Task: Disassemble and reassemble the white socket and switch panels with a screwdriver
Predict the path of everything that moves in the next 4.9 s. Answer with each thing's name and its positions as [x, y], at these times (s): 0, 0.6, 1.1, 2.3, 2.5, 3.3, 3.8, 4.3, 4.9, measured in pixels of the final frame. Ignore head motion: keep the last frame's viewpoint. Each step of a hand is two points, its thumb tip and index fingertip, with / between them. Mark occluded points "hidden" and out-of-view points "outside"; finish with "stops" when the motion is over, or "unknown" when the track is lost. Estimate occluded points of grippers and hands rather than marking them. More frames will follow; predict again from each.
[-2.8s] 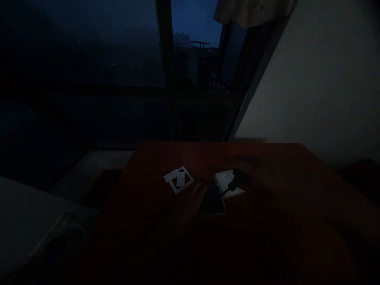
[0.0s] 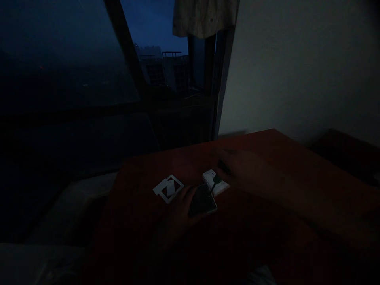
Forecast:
green-handled screwdriver: [218, 177] [215, 174] [214, 175] [251, 186] [253, 198] [249, 202] [250, 202] [250, 203] [246, 189]
left hand: [204, 212]/[199, 187] [205, 213]/[198, 187] [204, 212]/[199, 187] [203, 202]/[205, 195] [206, 196]/[210, 196] [206, 194]/[208, 198] [208, 190]/[209, 192] [143, 222]/[148, 220] [177, 218]/[173, 200]
right hand: [217, 169]/[214, 160] [214, 182]/[207, 170] [211, 173]/[211, 169] [260, 179]/[259, 178] [262, 193]/[259, 194] [258, 198]/[257, 198] [258, 199]/[256, 198] [259, 200]/[257, 198] [257, 183]/[257, 183]

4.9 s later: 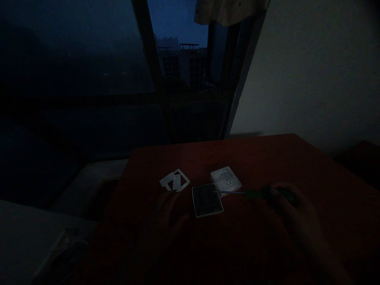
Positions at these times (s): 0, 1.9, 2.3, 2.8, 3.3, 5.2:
green-handled screwdriver: [256, 194] [198, 171] [197, 174] [195, 179] [195, 178] [200, 171]
right hand: [270, 191]/[270, 190] [188, 172]/[191, 167] [191, 183]/[186, 168] [192, 183]/[184, 175] [191, 182]/[181, 170] [192, 175]/[193, 164]

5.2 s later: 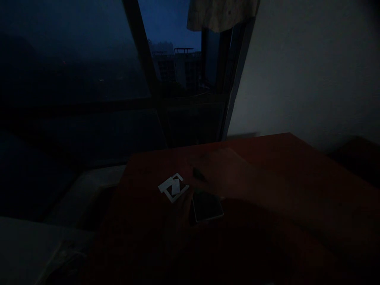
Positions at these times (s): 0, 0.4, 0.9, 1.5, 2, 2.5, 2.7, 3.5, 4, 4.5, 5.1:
green-handled screwdriver: [198, 177] [198, 175] [199, 181] [197, 182] [199, 177] [199, 178] [200, 182] [199, 182] [199, 179] [222, 178] [249, 204]
right hand: [190, 181]/[191, 169] [193, 182]/[190, 174] [196, 185]/[190, 180] [195, 194]/[188, 182] [195, 182]/[192, 177] [196, 182]/[190, 178] [200, 189]/[189, 179] [198, 189]/[189, 176] [192, 187]/[189, 172] [224, 176]/[220, 171] [261, 196]/[257, 200]

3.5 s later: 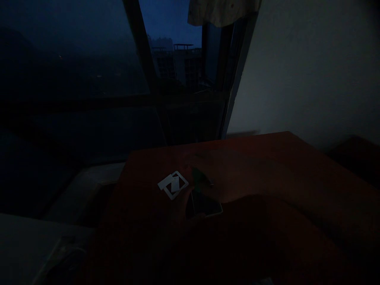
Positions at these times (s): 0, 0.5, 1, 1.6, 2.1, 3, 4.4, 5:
green-handled screwdriver: [199, 179] [199, 176] [222, 176] [248, 201] [245, 201] [244, 202] [249, 203] [249, 204]
left hand: [202, 213]/[195, 186] [202, 212]/[195, 186] [201, 214]/[195, 186] [194, 201]/[196, 202] [192, 198]/[194, 204] [193, 198]/[193, 202] [149, 203]/[151, 201] [209, 221]/[207, 191]
right hand: [198, 186]/[189, 173] [192, 184]/[189, 169] [224, 173]/[220, 169] [260, 193]/[256, 197] [258, 194]/[255, 196] [257, 195]/[254, 196] [260, 195]/[256, 198] [262, 195]/[253, 201]

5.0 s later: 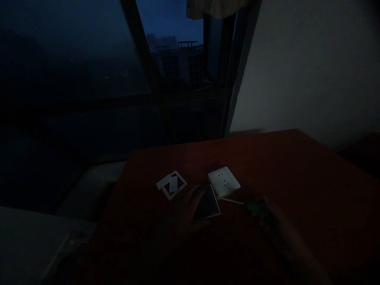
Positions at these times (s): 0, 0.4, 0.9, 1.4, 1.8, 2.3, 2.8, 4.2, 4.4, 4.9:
green-handled screwdriver: [249, 206] [240, 198] [242, 199] [236, 204] [236, 204] [235, 203] [228, 207] [235, 202] [232, 203] [210, 203]
dark square switch module: [205, 202] [205, 203] [205, 205] [207, 208] [206, 208] [178, 213] [183, 222] [183, 221] [183, 221] [194, 216]
white square mounting box: [207, 205] [207, 205] [207, 205] [207, 205] [207, 205] [207, 205] [207, 205] hidden [136, 166] [136, 166]
left hand: [208, 223]/[206, 192] [204, 220]/[205, 192] [207, 228]/[208, 193] [209, 232]/[210, 193] [209, 228]/[209, 191] [180, 222]/[180, 194] [179, 235]/[186, 204] unknown
right hand: [264, 197]/[255, 203] [260, 198]/[248, 200] [257, 205]/[246, 199] [250, 206]/[241, 203] [247, 206]/[240, 203] [251, 205]/[239, 202] [230, 215]/[227, 211] [234, 210]/[232, 204] [232, 214]/[229, 207] [209, 209]/[207, 210]

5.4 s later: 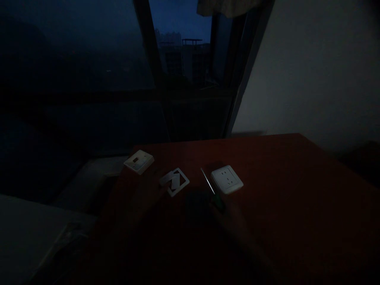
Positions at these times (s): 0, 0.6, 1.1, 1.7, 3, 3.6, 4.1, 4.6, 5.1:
green-handled screwdriver: [216, 197] [216, 197] [216, 197] [216, 198] [215, 197] [207, 195] stops
white rectangular rocker cover: [166, 177] [168, 177] [192, 201] [193, 204] [194, 207] stops
left hand: [169, 180]/[171, 172] [167, 178]/[170, 172] [188, 200]/[189, 184] [189, 203]/[194, 192] [191, 204]/[193, 192] [192, 201]/[193, 194] stops
right hand: [212, 204]/[211, 202] [212, 204]/[211, 203] [212, 205]/[211, 202] [211, 205]/[210, 202] [210, 205]/[209, 193] [201, 207]/[207, 191] stops

